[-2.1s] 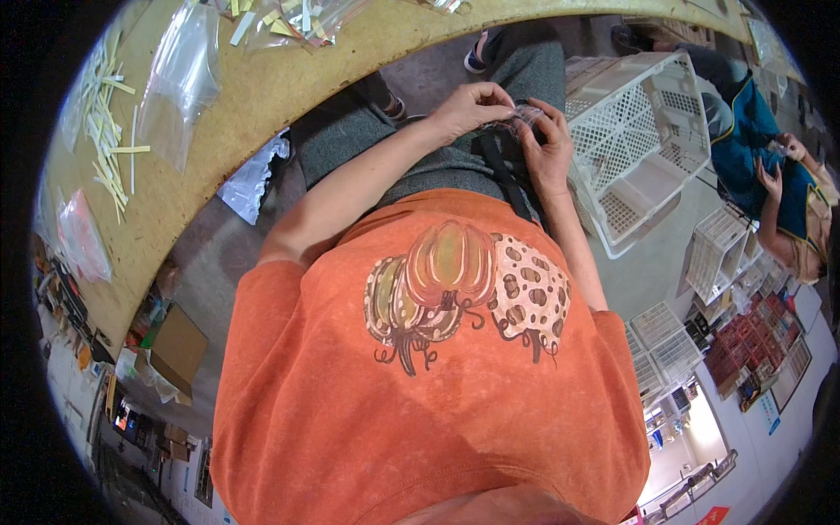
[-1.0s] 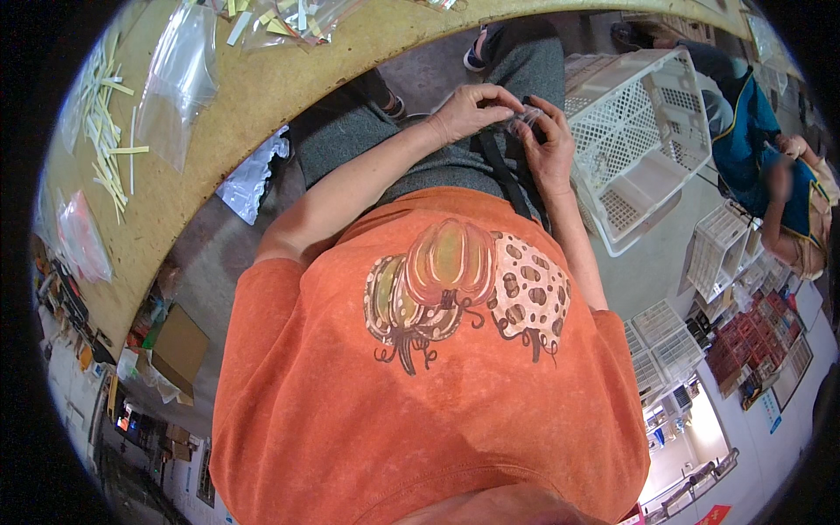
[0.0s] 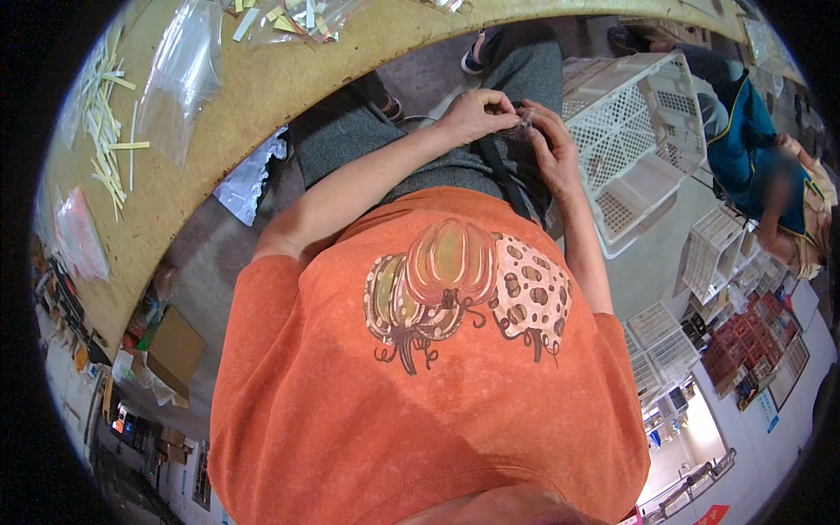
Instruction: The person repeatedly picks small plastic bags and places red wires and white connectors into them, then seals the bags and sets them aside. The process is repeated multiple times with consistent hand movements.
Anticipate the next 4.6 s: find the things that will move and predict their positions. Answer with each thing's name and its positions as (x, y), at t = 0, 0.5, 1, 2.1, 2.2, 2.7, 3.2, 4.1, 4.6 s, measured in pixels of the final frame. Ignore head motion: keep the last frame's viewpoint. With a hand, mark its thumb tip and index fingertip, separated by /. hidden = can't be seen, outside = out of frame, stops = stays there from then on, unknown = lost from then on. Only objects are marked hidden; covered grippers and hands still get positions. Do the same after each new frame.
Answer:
small clear zip bag of parts: (522, 123) (523, 124) (513, 119) (492, 104) (492, 103) (509, 110) (515, 109) (509, 85) (516, 112)
left hand: (517, 121)/(511, 120) (510, 115)/(508, 108) (505, 120)/(501, 111) (486, 111)/(483, 107) (484, 109)/(482, 105) (501, 114)/(498, 110) (505, 111)/(503, 107) (497, 94)/(497, 89) (503, 115)/(501, 110)
right hand: (528, 129)/(524, 113) (536, 125)/(534, 118) (551, 121)/(547, 113) unknown

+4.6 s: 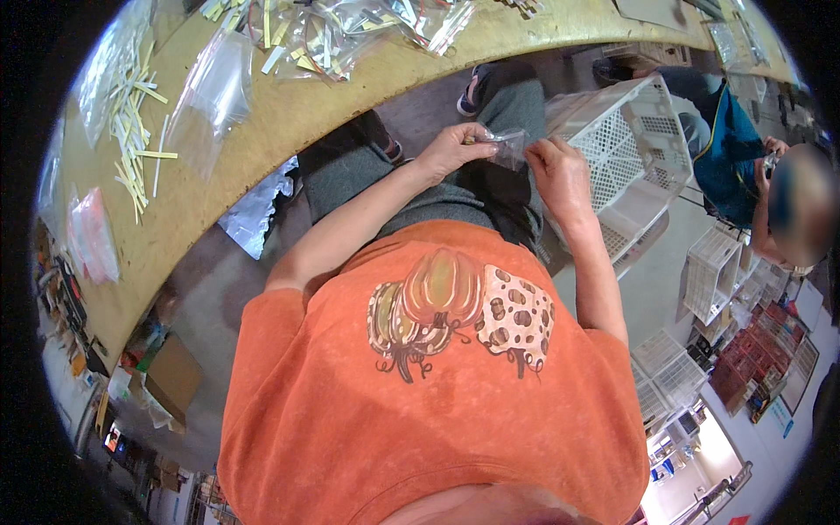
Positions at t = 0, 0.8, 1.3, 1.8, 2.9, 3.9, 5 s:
small clear zip bag of parts: (505, 147) (494, 143) (494, 152) (481, 148) (505, 154) (516, 125) hidden
left hand: (494, 151)/(493, 146) (486, 131)/(489, 99) (479, 125)/(481, 124) (465, 123)/(465, 123) (477, 135)/(476, 135) (485, 134)/(490, 139) (441, 158)/(445, 142)
right hand: (529, 153)/(534, 150) (521, 141)/(519, 134) (500, 133)/(501, 129) (499, 126)/(495, 126) (521, 122)/(510, 124) (518, 127)/(493, 119) (629, 152)/(644, 139)

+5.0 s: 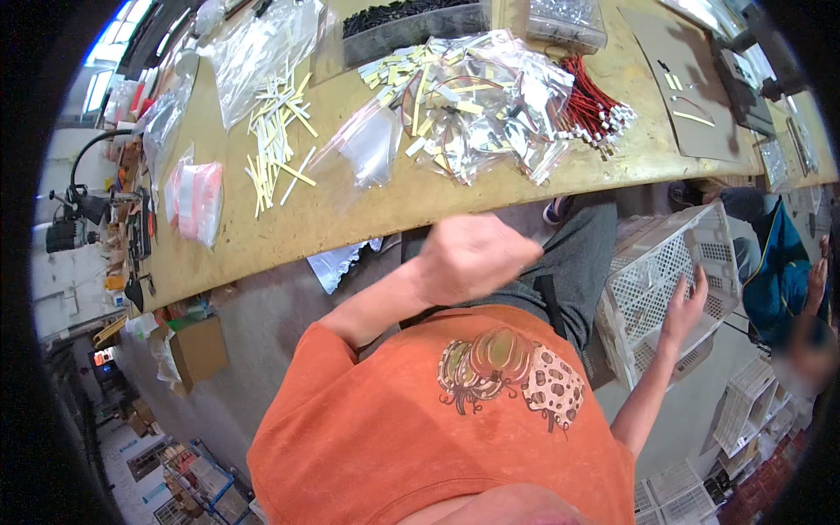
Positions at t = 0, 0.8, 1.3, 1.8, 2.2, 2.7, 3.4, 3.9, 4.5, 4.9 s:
large bunch of filled zip bags: (483, 125) (474, 111) (474, 121) (581, 59) (719, 172) (721, 255) (695, 320) (668, 289) (668, 289) hidden
red wire with white connector: hidden hidden hidden hidden (643, 200) (647, 269) (610, 220) (595, 232) hidden hidden
left hand: (523, 261)/(530, 249) (478, 183)/(473, 144) (451, 171)/(459, 135) (490, 189)/(487, 141) (480, 186)/(479, 139) (636, 307)/(662, 255) (586, 222)/(599, 215) (556, 232)/(579, 224) (607, 106)/(596, 63) (477, 123)/(448, 75)
right hand: (680, 281)/(696, 270) (471, 169)/(507, 75) (516, 137)/(481, 108) (599, 43)/(596, 37) (721, 172)/(718, 153) (716, 262)/(709, 242) (719, 327)/(718, 318) (728, 313)/(728, 303) (628, 184)/(624, 169) (544, 128)/(535, 72)

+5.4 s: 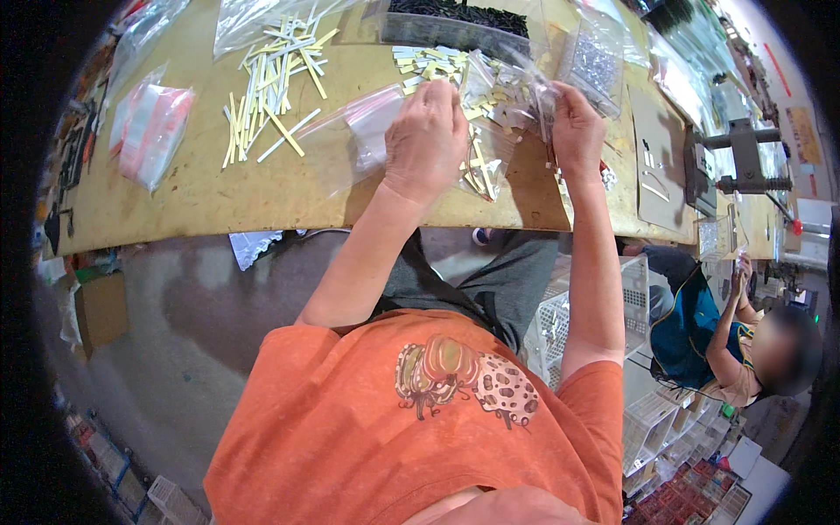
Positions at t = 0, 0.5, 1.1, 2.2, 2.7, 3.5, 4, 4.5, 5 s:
small bunch of filled zip bags: (532, 92) (580, 97) (584, 180) (574, 240) (538, 242) (505, 212) (525, 240) (641, 335) (617, 325)
small clear zip bag with wire and yellow strips: (483, 164) (483, 164) (483, 164) (483, 164) (483, 175) (487, 188) (514, 220) (642, 331) hidden
left hand: (458, 111)/(449, 104) (467, 101)/(457, 94) (549, 195)/(557, 183) (523, 75)/(533, 67) (475, 166)/(467, 137) (456, 190)/(464, 174) (466, 230)/(481, 210) (456, 218)/(466, 212) (486, 232)/(503, 230)
right hand: (556, 94)/(550, 85) (601, 88)/(598, 79) (580, 177)/(579, 157) (576, 237)/(577, 223) (543, 235)/(534, 213) (486, 217)/(503, 177) (507, 243)/(504, 218) (635, 336)/(638, 328) (654, 351)/(662, 341)

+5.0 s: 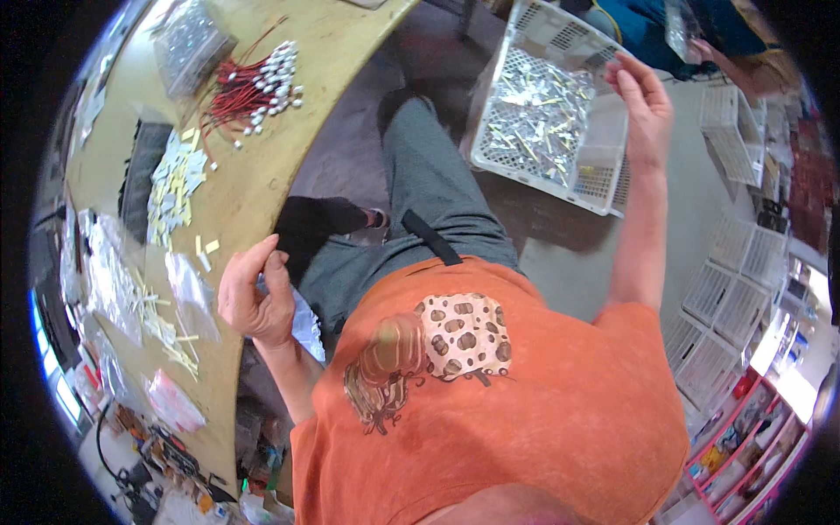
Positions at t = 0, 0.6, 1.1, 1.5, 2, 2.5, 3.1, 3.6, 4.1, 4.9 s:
stack of empty zip bags: (190, 291) (190, 291) (190, 291) (190, 291) (198, 261) (193, 283) (196, 269) stops
small empty zip bag: hidden hidden hidden hidden hidden hidden hidden (224, 296) (268, 275) (321, 286)
left hand: (271, 247)/(268, 235) (312, 281)/(312, 274) (305, 276)/(300, 280) (212, 287)/(184, 296) (208, 263)/(189, 263) (213, 293)/(190, 294) (219, 309)/(207, 307) (218, 311)/(207, 320) (245, 278)/(247, 261) (300, 270)/(299, 249)
right hand: (625, 75)/(623, 53) (677, 501)/(681, 491) (322, 283)/(282, 278) (272, 268)/(241, 277) (250, 270)/(230, 277) (246, 270)/(227, 270) (250, 276)/(225, 277) (239, 286)/(229, 285) (257, 253)/(255, 260) (325, 271)/(276, 246)

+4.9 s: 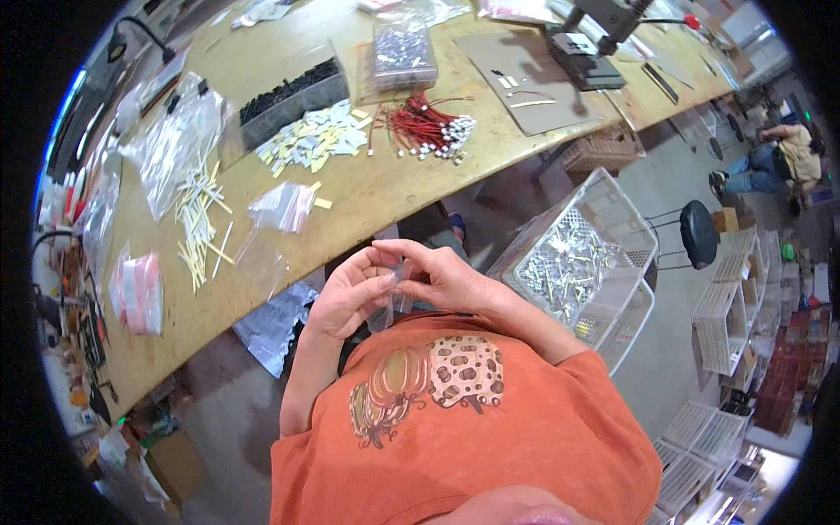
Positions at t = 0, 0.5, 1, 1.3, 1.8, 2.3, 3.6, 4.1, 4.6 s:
small empty zip bag: (391, 291) (389, 275) (425, 278) (425, 285) (418, 279) (416, 279) (403, 268) (424, 258) (412, 269)
left hand: (387, 269)/(390, 255) (374, 243)/(376, 232) (416, 276)/(421, 268) (414, 263)/(417, 258) (419, 284)/(415, 276) (416, 282)/(409, 280) (408, 284)/(409, 282) (413, 275)/(410, 275) (404, 283)/(402, 279)
right hand: (397, 284)/(379, 241) (398, 279)/(405, 286) (428, 277)/(429, 288) (432, 289)/(435, 300) (416, 271)/(421, 283) (417, 270)/(424, 286) (426, 275)/(425, 292) (437, 250)/(441, 268) (420, 274)/(412, 265)

